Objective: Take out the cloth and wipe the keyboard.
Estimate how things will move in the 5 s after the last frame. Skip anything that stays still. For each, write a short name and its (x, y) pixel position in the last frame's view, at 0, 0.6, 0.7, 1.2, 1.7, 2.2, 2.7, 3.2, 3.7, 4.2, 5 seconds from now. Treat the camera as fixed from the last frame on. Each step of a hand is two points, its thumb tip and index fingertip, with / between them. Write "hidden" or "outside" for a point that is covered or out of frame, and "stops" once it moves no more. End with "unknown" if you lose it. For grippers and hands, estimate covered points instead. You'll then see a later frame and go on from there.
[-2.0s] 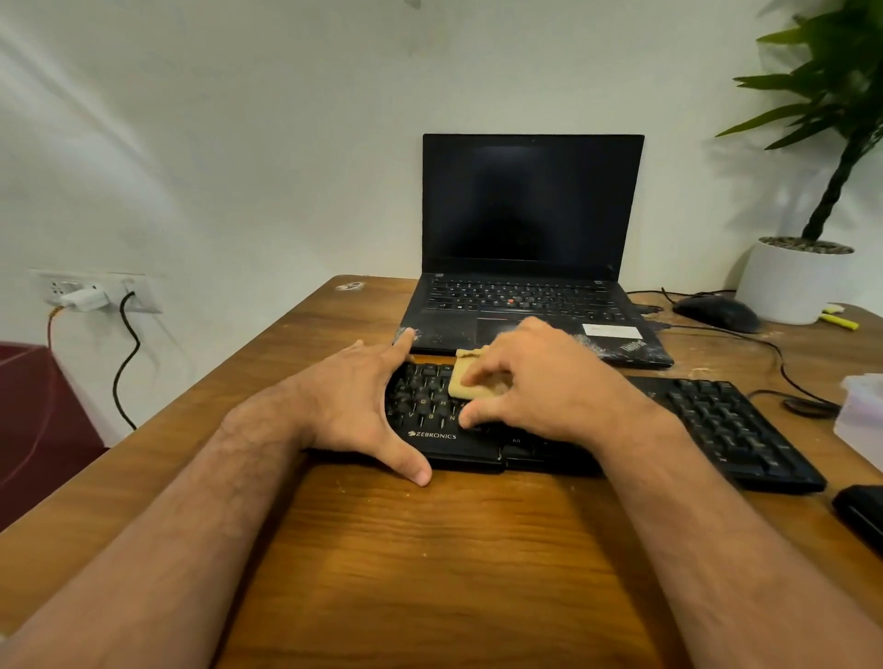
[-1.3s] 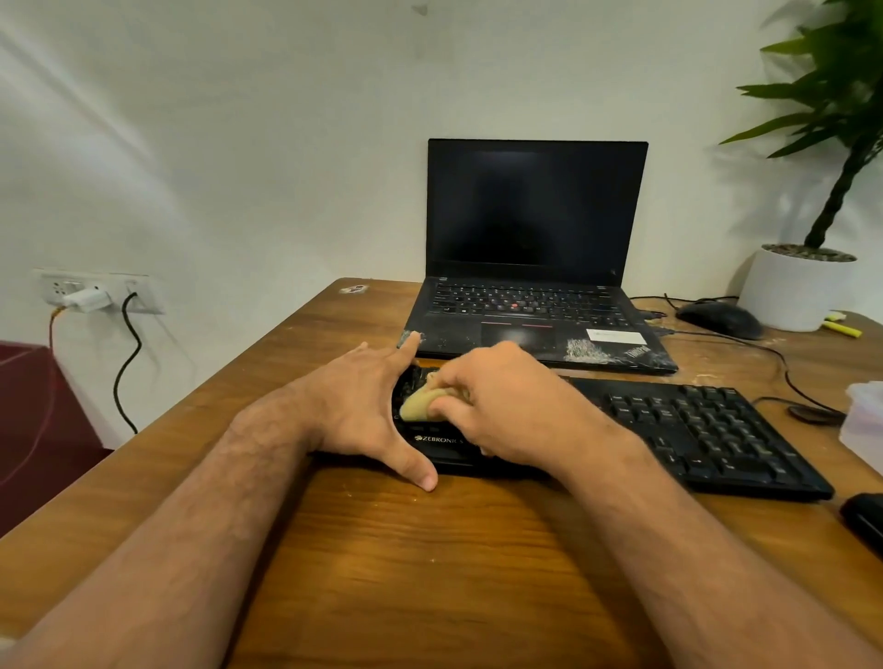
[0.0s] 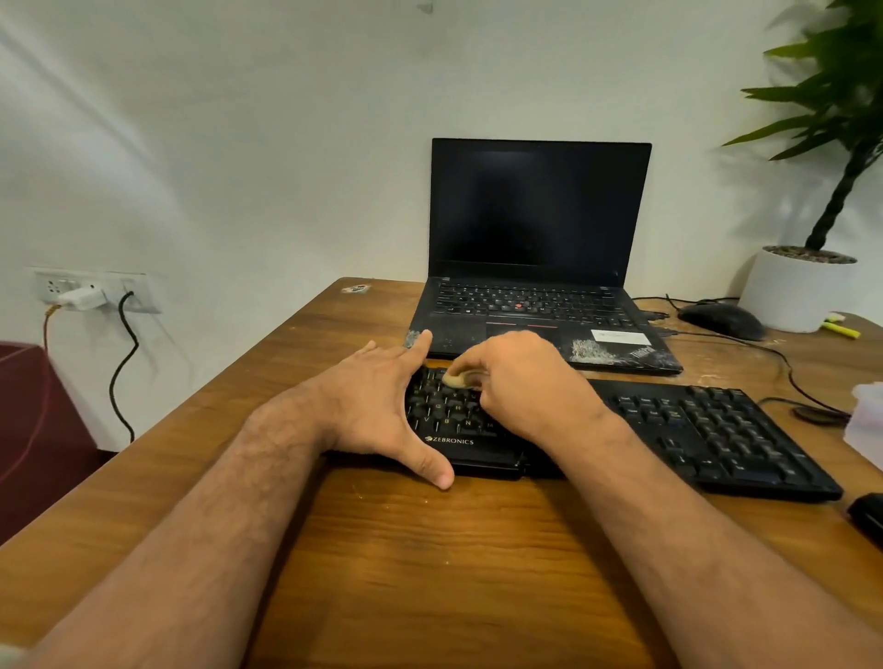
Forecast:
small yellow cloth: (459, 378) (506, 355) (471, 371) (552, 360) (548, 363) (512, 380) (558, 370) (490, 377) (449, 422) (492, 429) (467, 370)
right hand: (474, 374)/(445, 365) (514, 354)/(498, 340) (461, 370)/(448, 359) (569, 371)/(541, 352) (562, 367)/(534, 349) (530, 379)/(483, 370) (579, 369)/(537, 360) (510, 379)/(470, 356) (490, 425)/(424, 422) (528, 420)/(488, 438) (493, 372)/(457, 353)

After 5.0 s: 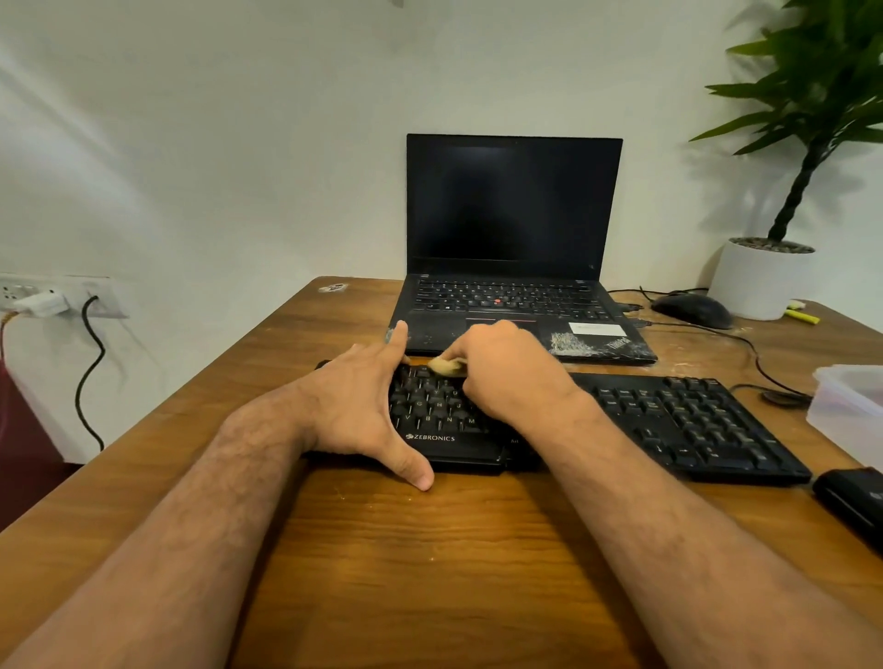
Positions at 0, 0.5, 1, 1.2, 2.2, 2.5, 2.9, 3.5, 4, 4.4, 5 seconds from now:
small yellow cloth: (447, 366) (511, 361) (462, 374) (465, 406) (487, 413) (501, 414) (513, 419) (521, 394) (525, 389) (537, 359) (529, 378)
left hand: (432, 487)/(405, 317) (451, 481)/(418, 323) (451, 479)/(417, 331) (450, 481)/(416, 332) (471, 481)/(449, 332) (467, 479)/(438, 332) (490, 485)/(462, 328) (491, 496)/(477, 360) (492, 487)/(477, 357) (512, 482)/(493, 353) (503, 463)/(481, 354)
right hand: (473, 367)/(436, 350) (531, 360)/(503, 348) (492, 379)/(439, 352) (512, 400)/(443, 398) (530, 415)/(465, 417) (546, 415)/(482, 418) (547, 416)/(493, 417) (545, 389)/(497, 384) (547, 381)/(508, 386) (540, 356)/(515, 351) (547, 380)/(505, 380)

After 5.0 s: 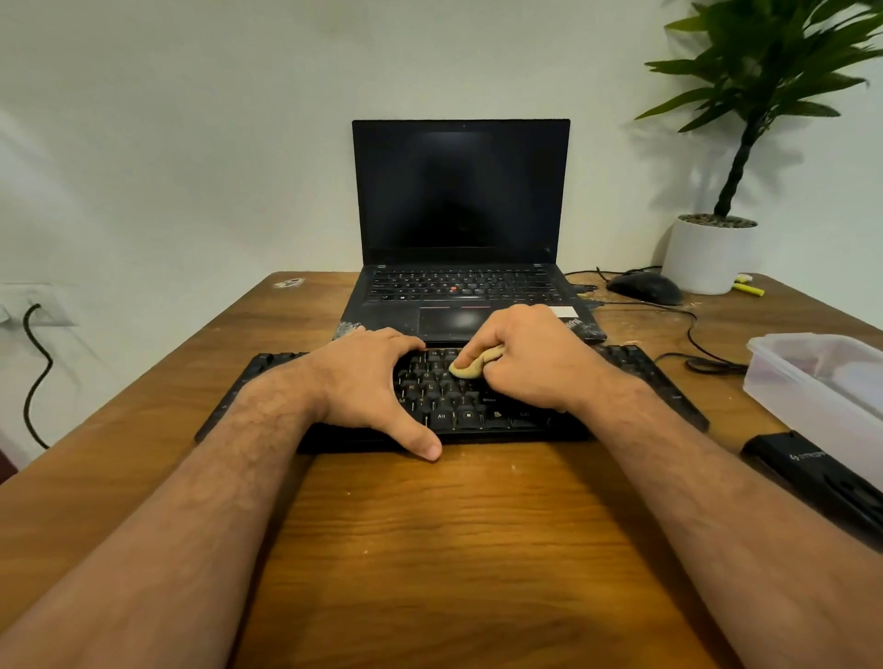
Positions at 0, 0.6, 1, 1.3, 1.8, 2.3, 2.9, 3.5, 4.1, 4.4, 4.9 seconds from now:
small yellow cloth: (473, 364) (474, 393) (462, 408) (483, 370) (484, 367) (502, 383) (501, 406) (515, 360) (576, 331) (570, 336) (565, 365)
left hand: (441, 452)/(429, 343) (430, 458)/(428, 343) (436, 466)/(427, 346) (457, 453)/(426, 341) (472, 458)/(443, 336) (469, 456)/(452, 340) (467, 461)/(447, 338) (521, 437)/(489, 348) (510, 459)/(476, 338) (516, 456)/(477, 342) (513, 455)/(476, 345)
right hand: (491, 366)/(449, 368) (500, 393)/(446, 390) (494, 407)/(444, 421) (504, 373)/(455, 360) (498, 363)/(466, 353) (509, 382)/(474, 376) (510, 408)/(477, 406) (524, 367)/(488, 355) (586, 336)/(561, 329) (581, 339)/(552, 333) (582, 369)/(541, 361)

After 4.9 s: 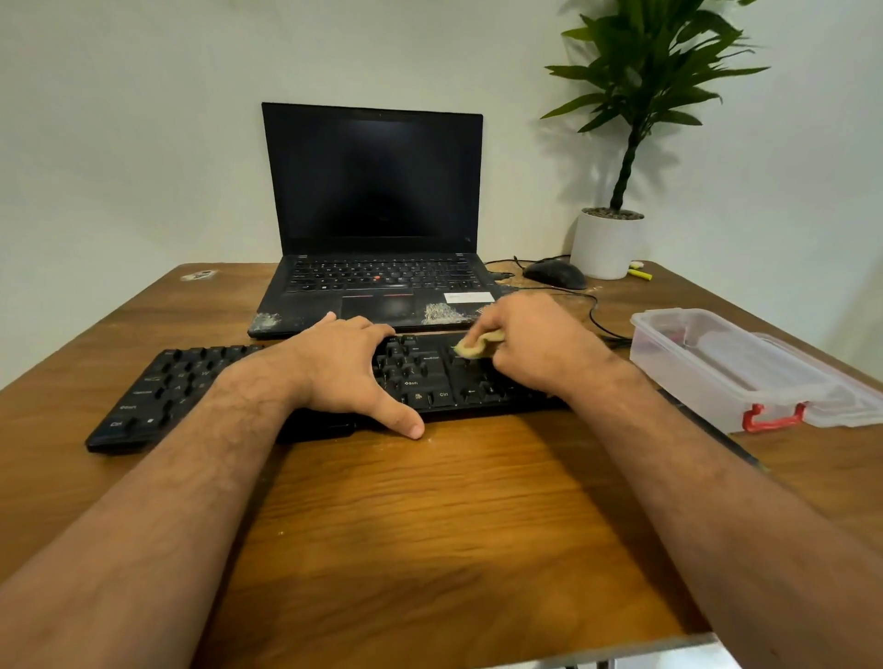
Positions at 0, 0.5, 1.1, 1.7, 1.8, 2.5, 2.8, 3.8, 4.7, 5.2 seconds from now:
small yellow cloth: (477, 345) (483, 356) (472, 335) (494, 365) (485, 370) (479, 369) (528, 371) (521, 371) (550, 314) (516, 332)
left hand: (425, 428)/(397, 331) (426, 428)/(401, 336) (424, 432)/(402, 333) (425, 434)/(403, 330) (426, 436)/(400, 330) (428, 435)/(401, 331) (429, 439)/(401, 333) (444, 433)/(413, 329) (461, 428)/(424, 327) (459, 438)/(429, 329)
right hand: (492, 348)/(456, 343) (505, 358)/(462, 359) (489, 343)/(454, 328) (517, 361)/(474, 371) (505, 363)/(453, 370) (510, 373)/(475, 382) (545, 371)/(524, 382) (515, 369)/(488, 364) (550, 321)/(527, 312) (522, 329)/(503, 324)

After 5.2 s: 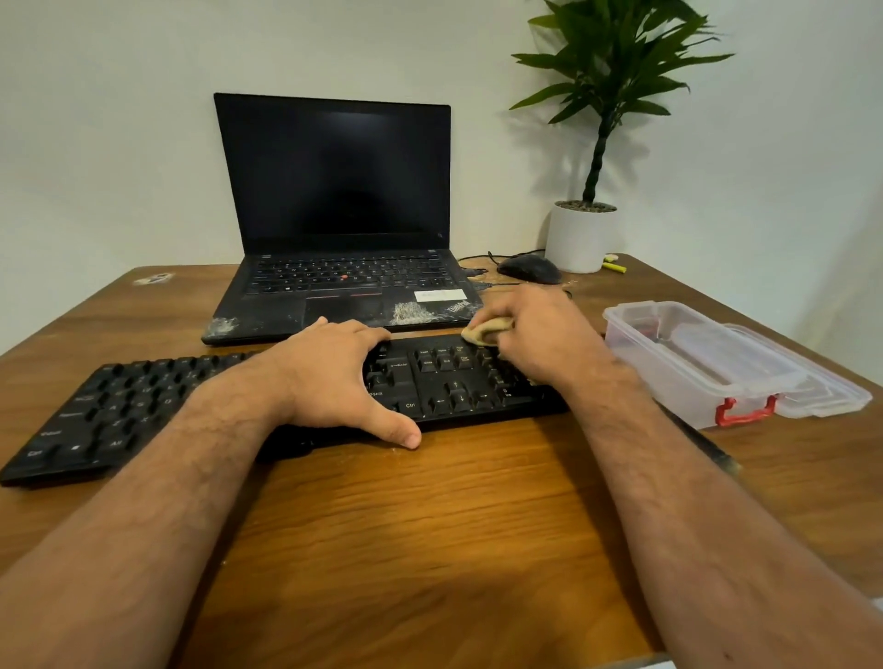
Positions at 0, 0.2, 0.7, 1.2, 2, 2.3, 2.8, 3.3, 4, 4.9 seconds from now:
small yellow cloth: (486, 330) (508, 317) (496, 328) (487, 345) (515, 360) (515, 359) (493, 378) (501, 333) (521, 332) (487, 336)
left hand: (423, 446)/(395, 330) (427, 454)/(397, 334) (427, 443)/(395, 334) (422, 433)/(398, 333) stops
right hand: (491, 327)/(472, 322) (511, 312)/(514, 306) (498, 332)/(485, 326) (494, 346)/(471, 339) (525, 359)/(490, 367) (533, 356)/(498, 368) (520, 373)/(491, 389) (510, 335)/(485, 322) (527, 334)/(514, 328) (471, 344)/(455, 333)

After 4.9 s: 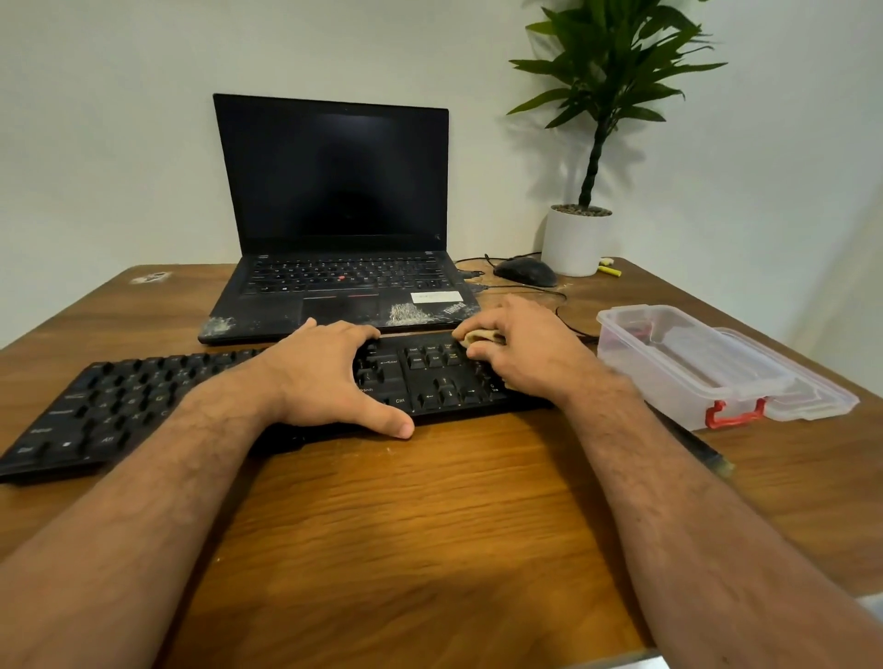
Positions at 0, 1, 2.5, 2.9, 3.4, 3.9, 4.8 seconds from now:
small yellow cloth: (481, 338) (491, 364) (416, 339) (503, 320) (494, 348) (526, 366) (496, 334)
right hand: (466, 346)/(450, 334) (512, 360)/(475, 373) (441, 344)/(403, 332) (520, 325)/(493, 310) (499, 350)/(482, 355) (547, 361)/(521, 377) (508, 340)/(484, 327)

